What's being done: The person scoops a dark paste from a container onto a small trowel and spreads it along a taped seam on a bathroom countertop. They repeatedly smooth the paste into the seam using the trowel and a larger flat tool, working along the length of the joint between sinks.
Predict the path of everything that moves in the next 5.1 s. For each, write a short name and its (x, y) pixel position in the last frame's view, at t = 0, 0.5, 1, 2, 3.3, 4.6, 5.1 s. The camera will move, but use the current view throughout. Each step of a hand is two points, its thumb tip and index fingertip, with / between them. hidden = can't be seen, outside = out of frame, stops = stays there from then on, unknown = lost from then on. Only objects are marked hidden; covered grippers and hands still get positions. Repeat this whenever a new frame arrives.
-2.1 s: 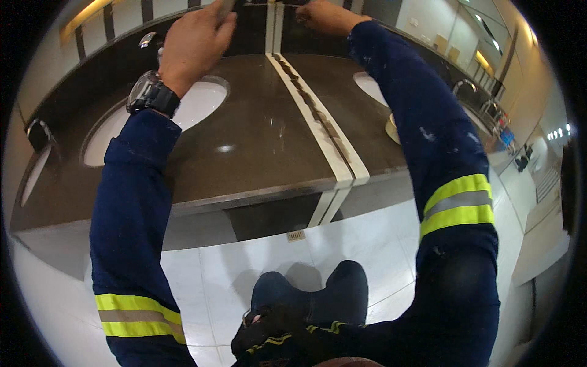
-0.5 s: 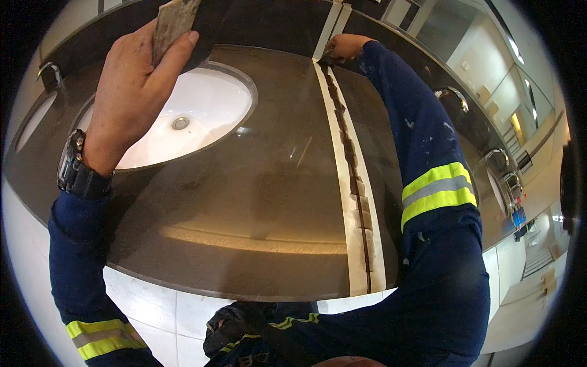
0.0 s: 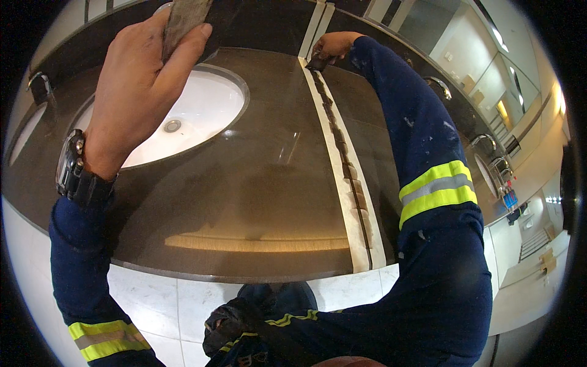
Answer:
wide metal scraper with pale handle: (194, 20) (195, 22) (213, 23) (212, 7) outside hidden hidden
small metal putty knife: (316, 61) (322, 68) (329, 79) (340, 71) (353, 61) (337, 95) (342, 107)
left hand: (201, 33)/(181, 46) (215, 2)/(197, 10) (232, 17)/(218, 17) outside/(199, 3) outside outside outside
right hand: (319, 56)/(314, 54) (324, 62)/(318, 60) (334, 74)/(325, 70) (350, 65)/(340, 60) (365, 65)/(353, 54) (338, 88)/(331, 80) (347, 99)/(349, 102)

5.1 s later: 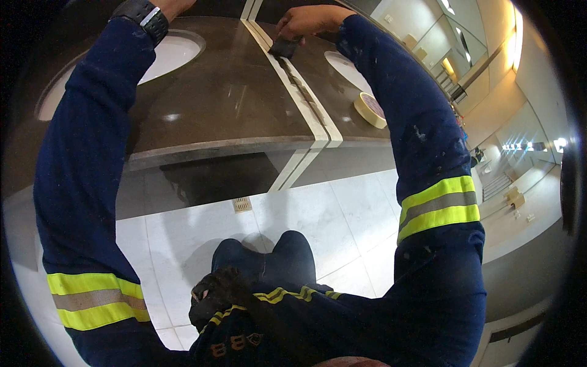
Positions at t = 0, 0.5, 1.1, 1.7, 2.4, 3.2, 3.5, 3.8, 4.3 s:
wide metal scraper with pale handle: hidden hidden hidden hidden outside outside (367, 79) (355, 69) hidden
small metal putty knife: (283, 47) (285, 52) (293, 63) (304, 75) (320, 93) (378, 64) (416, 83) (403, 83) (318, 54)
left hand: outside outside outside outside outside outside (345, 79)/(354, 63) (335, 69)/(345, 52) unknown
right hand: (287, 39)/(289, 43) (289, 43)/(289, 48) (299, 53)/(297, 59) (310, 64)/(311, 68) (329, 83)/(332, 87) (390, 81)/(376, 54) (413, 113)/(421, 81) (406, 106)/(409, 76) (326, 43)/(322, 33)

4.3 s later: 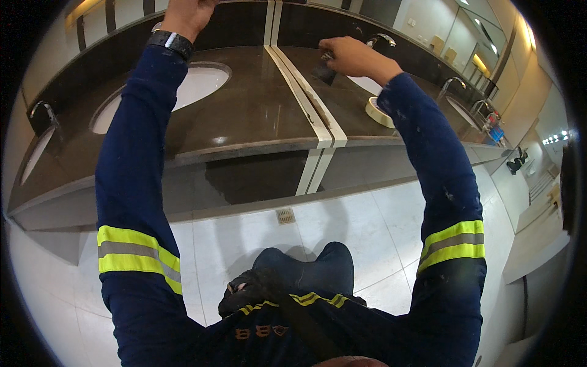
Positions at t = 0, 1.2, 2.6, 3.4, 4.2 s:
right hand: (330, 58)/(325, 49) (284, 60)/(290, 58) (298, 72)/(299, 68) (288, 83)/(292, 76) (299, 93)/(307, 87)

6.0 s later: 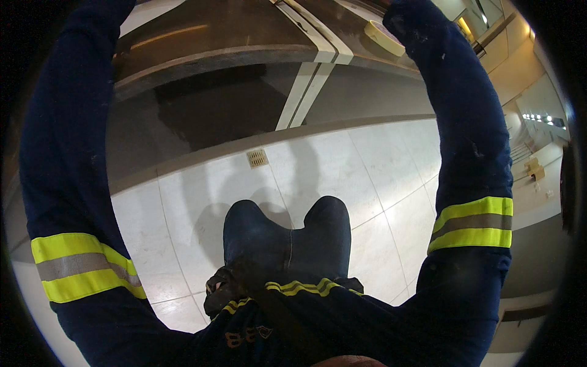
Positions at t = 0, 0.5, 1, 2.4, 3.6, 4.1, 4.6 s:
small metal putty knife: hidden hidden hidden outside outside (322, 14) (339, 28)

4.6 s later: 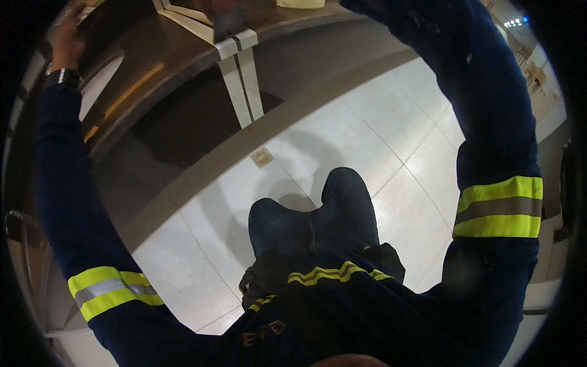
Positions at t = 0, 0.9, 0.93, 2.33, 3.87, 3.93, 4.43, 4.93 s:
wide metal scraper with pale handle: hidden (359, 49) (364, 50) (388, 64) (373, 102) (371, 103) (340, 97) (93, 0)
small metal putty knife: (229, 20) (414, 38) (417, 40) (427, 101) (406, 103) (403, 102) (410, 89) (274, 22)
right hand: outside (421, 94)/(407, 47) (422, 98)/(411, 53) (441, 104)/(430, 107) (410, 132)/(411, 104) (409, 129)/(408, 102) (431, 113)/(414, 96) (312, 26)/(281, 15)

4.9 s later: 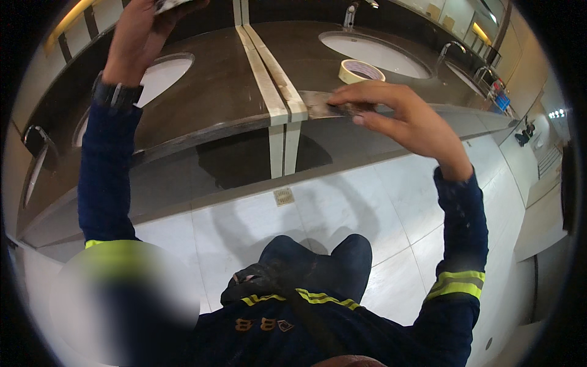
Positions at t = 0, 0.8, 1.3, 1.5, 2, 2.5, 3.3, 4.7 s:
wide metal scraper with pale handle: (174, 5) hidden hidden hidden hidden (242, 21) (238, 25) (238, 32)
small metal putty knife: (328, 105) (325, 95) (311, 94) (294, 86) (297, 67) (369, 77) (314, 157) (295, 140)
left hand: outside outside (216, 3)/(227, 2) (210, 1)/(220, 1) outside (219, 7)/(242, 8) (203, 8)/(222, 6) (213, 15)/(233, 16)
right hand: (359, 119)/(337, 100) (353, 99)/(331, 87) (330, 94)/(313, 81) (314, 81)/(310, 75) (288, 45)/(319, 46) (385, 111)/(374, 77) (300, 180)/(316, 158) (281, 154)/(296, 133)

